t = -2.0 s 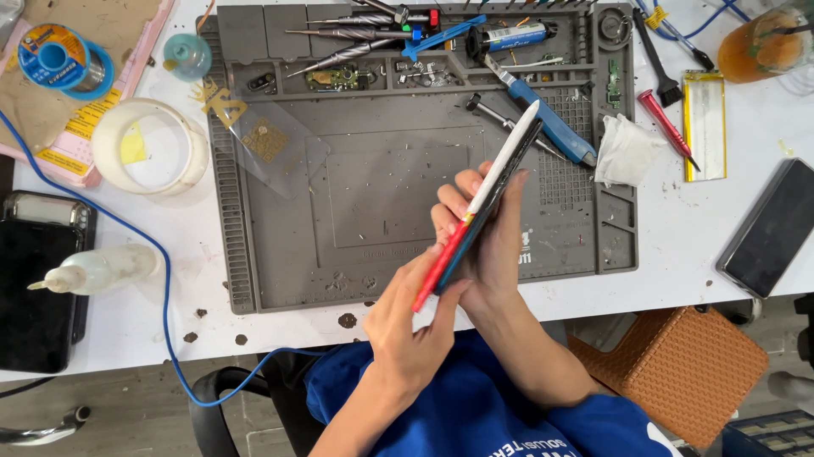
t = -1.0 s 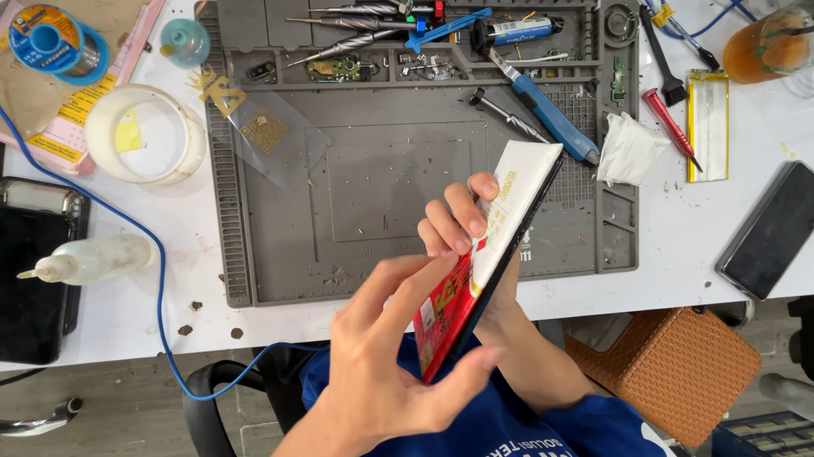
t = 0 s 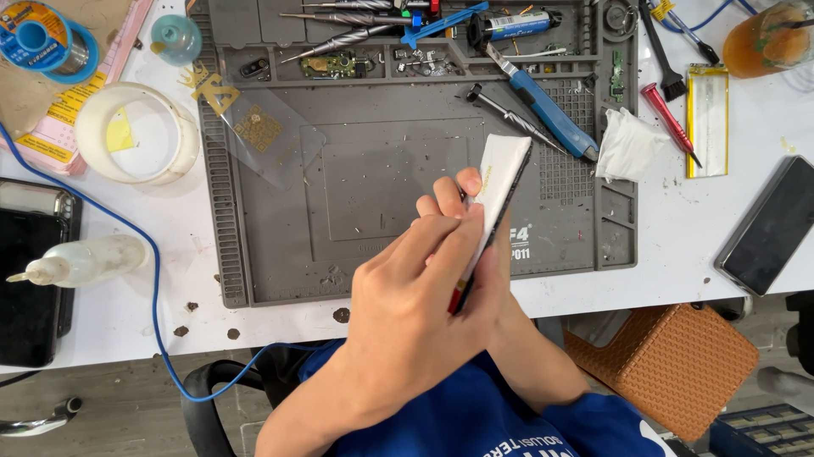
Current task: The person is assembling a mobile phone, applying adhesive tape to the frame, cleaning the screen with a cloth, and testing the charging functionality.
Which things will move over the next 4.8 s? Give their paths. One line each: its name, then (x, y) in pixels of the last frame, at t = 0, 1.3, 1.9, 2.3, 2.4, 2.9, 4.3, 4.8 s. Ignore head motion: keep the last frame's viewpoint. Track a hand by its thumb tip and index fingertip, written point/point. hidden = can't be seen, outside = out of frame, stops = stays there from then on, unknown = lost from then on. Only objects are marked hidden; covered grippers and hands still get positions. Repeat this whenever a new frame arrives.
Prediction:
black and blue Vivo smartphone: (497, 228) (397, 252) (389, 248) (394, 250) (390, 252) (366, 212) (367, 214) (379, 204)
white and red padded envelope: (486, 222) (403, 208) (402, 230) (410, 228) (410, 229) (397, 214) (386, 220) (401, 202)
left hand: (478, 245)/(481, 219) (346, 203)/(362, 191) (333, 199)/(368, 223) (339, 202)/(364, 226) (333, 204)/(363, 223) (312, 169)/(360, 189) (309, 152)/(355, 171) (322, 148)/(369, 181)
right hand: (504, 181)/(478, 200) (424, 250)/(406, 229) (408, 295)/(401, 234) (423, 270)/(414, 248) (424, 267)/(415, 243) (420, 261)/(415, 235) (426, 304)/(429, 268) (422, 293)/(439, 265)

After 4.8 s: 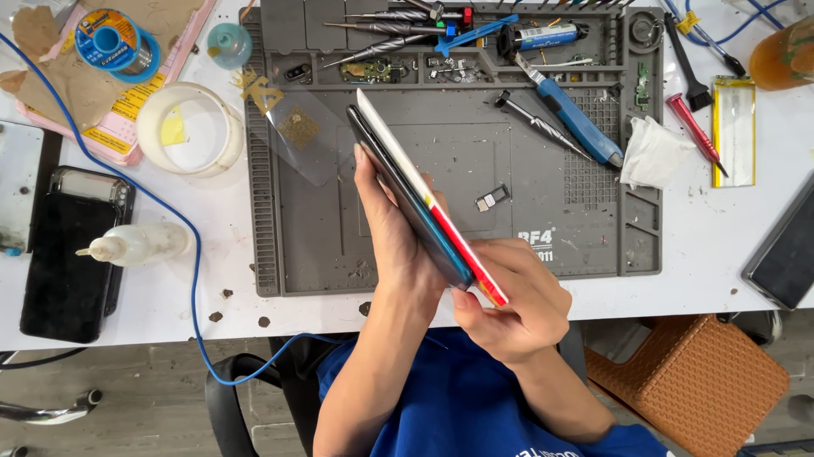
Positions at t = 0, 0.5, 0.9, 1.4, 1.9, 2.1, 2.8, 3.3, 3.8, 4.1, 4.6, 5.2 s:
black and blue Vivo smartphone: (410, 201) (408, 192) (415, 185) (427, 210) (477, 237) (518, 276) (505, 172) (535, 241) (541, 255) (529, 192) (525, 201) (517, 194)
white and red padded envelope: (430, 199) (433, 188) (450, 181) (449, 202) (469, 203) (499, 264) (483, 146) (517, 215) (520, 219) (514, 197) (479, 188) (474, 168)
left hand: (359, 148)/(400, 180) (367, 130)/(408, 172) (341, 143)/(385, 148) (384, 173)/(402, 208) (452, 223)/(434, 223) (482, 277)/(483, 254) (524, 171)/(482, 172) (542, 275)/(519, 221) (544, 277)/(524, 223) (515, 240)/(504, 209) (498, 238)/(489, 190) (494, 200)/(481, 179)
right hand: (448, 285)/(464, 260) (441, 269)/(462, 262) (491, 290)/(507, 201) (461, 243)/(468, 224) (513, 221)/(499, 201) (567, 260)/(527, 248) (510, 181)/(490, 171) (517, 169)/(486, 143) (520, 177)/(482, 148) (542, 177)/(504, 179) (515, 204)/(523, 166) (524, 203)/(541, 154)

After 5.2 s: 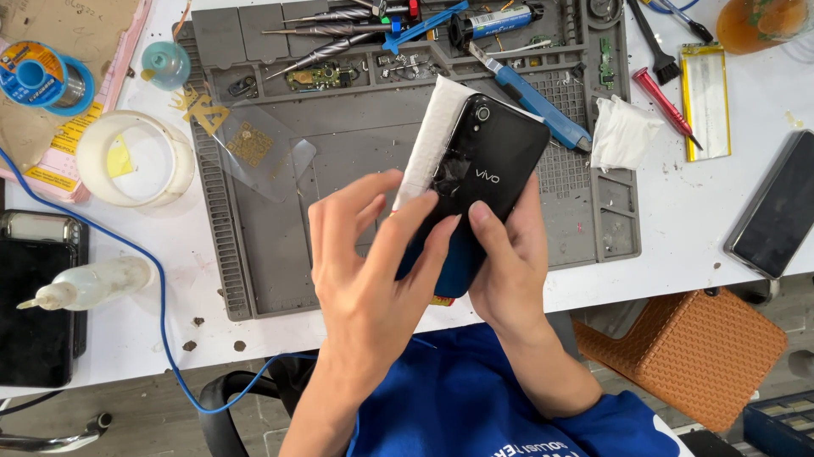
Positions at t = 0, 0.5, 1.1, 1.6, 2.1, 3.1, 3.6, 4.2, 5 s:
black and blue Vivo smartphone: (473, 194) (471, 192) (462, 199) (468, 193) (452, 209) (478, 198) (477, 194) (465, 202) (474, 231)
white and red padded envelope: (426, 171) (428, 151) (416, 155) (419, 149) (401, 203) (441, 175) (423, 170) (422, 162) (459, 252)
small piece of clear tape: (450, 175) (443, 163) (431, 172) (437, 164) hidden hidden hidden (431, 189) hidden
left hand: (443, 208)/(422, 189) (427, 181)/(437, 183) (422, 185)/(424, 183) (438, 171)/(430, 182) (321, 145)/(335, 136) (422, 213)/(429, 206) (441, 199)/(433, 186) (406, 184)/(412, 190) (326, 252)/(340, 270)
right hand: (479, 205)/(497, 149) (470, 202)/(499, 148) (464, 205)/(485, 150) (464, 199)/(489, 143) (462, 211)/(485, 152) (449, 195)/(469, 180) (453, 198)/(476, 160) (448, 202)/(463, 166) (480, 222)/(441, 162)

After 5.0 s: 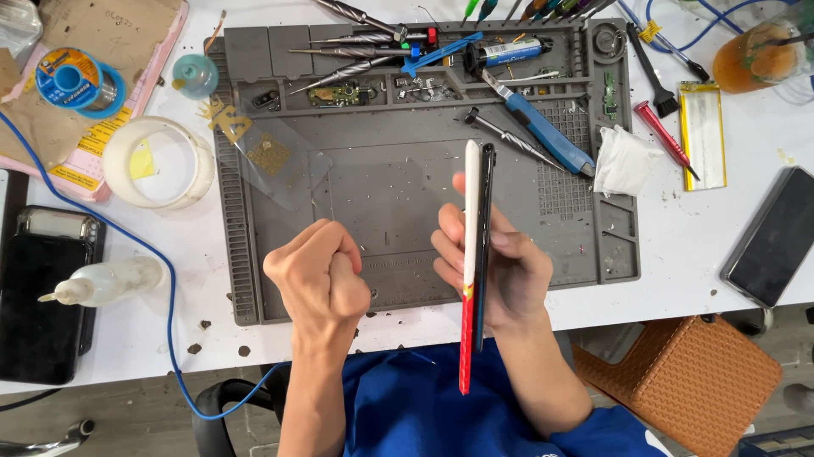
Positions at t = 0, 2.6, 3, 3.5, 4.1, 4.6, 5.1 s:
black and blue Vivo smartphone: (485, 248) (484, 250) (488, 243) (521, 244) (492, 239) (500, 233) (505, 232)
white and red padded envelope: (469, 267) (469, 278) (473, 274) (486, 260) (450, 243) (301, 239) (304, 234)
right hand: (491, 239)/(455, 180) (497, 287)/(468, 165) (494, 264)/(470, 182) (554, 277)/(482, 228) (531, 235)/(447, 192) (549, 217)/(476, 174) (554, 219)/(479, 171)

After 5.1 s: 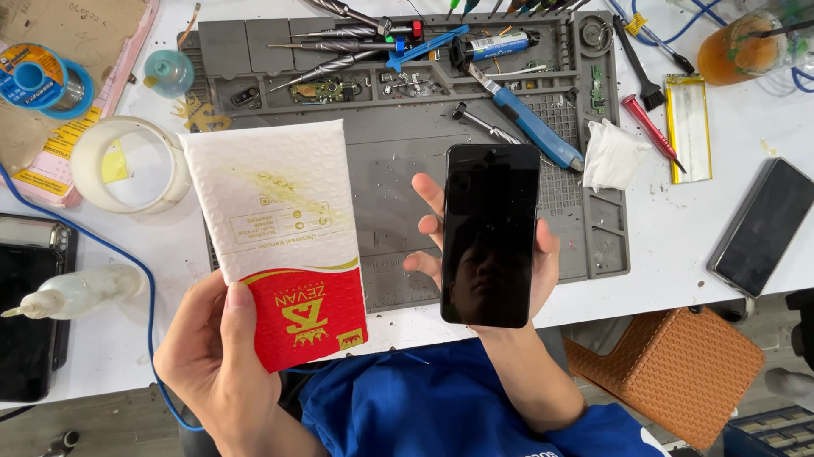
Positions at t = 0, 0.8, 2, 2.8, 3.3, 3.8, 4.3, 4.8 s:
black and blue Vivo smartphone: (490, 236) (483, 234) (484, 234) (482, 235) (482, 231) (489, 230) (478, 236) (397, 248)
white and red padded envelope: (280, 244) (297, 239) (293, 243) (289, 243) (278, 231) (374, 215) (354, 208) (342, 225)
left hand: (235, 288)/(246, 276) (249, 279)/(262, 263) (247, 283)/(262, 268) (244, 284)/(257, 267) (252, 284)/(252, 272) (362, 248)/(361, 234) (340, 227)/(331, 208) (328, 232)/(409, 203)
right hand: (540, 222)/(462, 174) (534, 223)/(451, 176) (532, 225)/(457, 173) (530, 224)/(455, 171) (531, 222)/(458, 168) (538, 223)/(471, 169) (523, 221)/(447, 170) (583, 180)/(605, 143)

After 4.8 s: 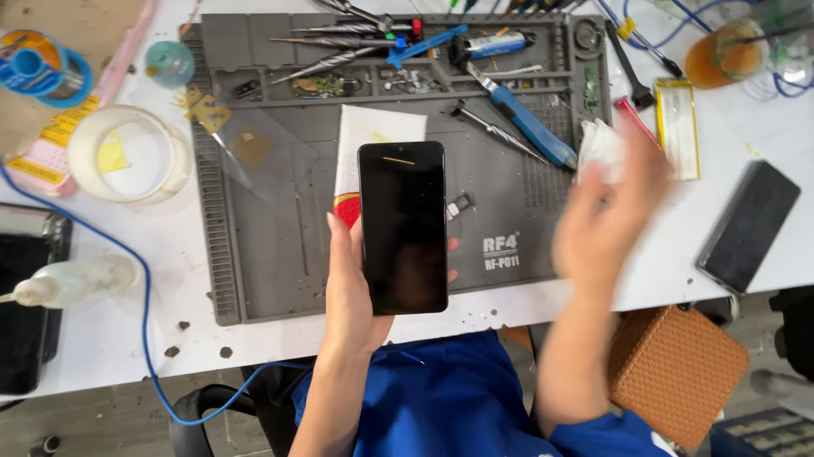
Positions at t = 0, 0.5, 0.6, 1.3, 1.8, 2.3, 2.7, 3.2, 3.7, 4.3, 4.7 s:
black and blue Vivo smartphone: (403, 227) (365, 193) (361, 193) (363, 204) (369, 197) (370, 193) (371, 197) (370, 195) stops
white and red padded envelope: (356, 190) (356, 190) (356, 190) (356, 190) (331, 165) (330, 159) (338, 174) (329, 181) (331, 180) (320, 190) (329, 189)
white cleaning cloth: (600, 150) (551, 141) (495, 144) (378, 135) (343, 212) (365, 146) (354, 145) (348, 174) (379, 241) (379, 247) (359, 239)
left hand: (337, 209)/(414, 184) (351, 196)/(331, 169) (380, 209)/(318, 175) (415, 261)/(305, 219) (406, 259)/(287, 218) (415, 266)/(288, 228) (408, 262)/(276, 246) (400, 260)/(267, 256) (386, 258)/(264, 257) (376, 262)/(263, 260) (371, 265)/(261, 263)
right hand: (582, 163)/(603, 127) (563, 135)/(576, 131) (506, 137)/(506, 139) (406, 171)/(367, 177) (390, 218)/(345, 226) (390, 177)/(356, 190) (382, 169)/(348, 179) (385, 199)/(337, 214) (401, 256)/(372, 263) (390, 275)/(370, 271) (375, 284)/(354, 269)

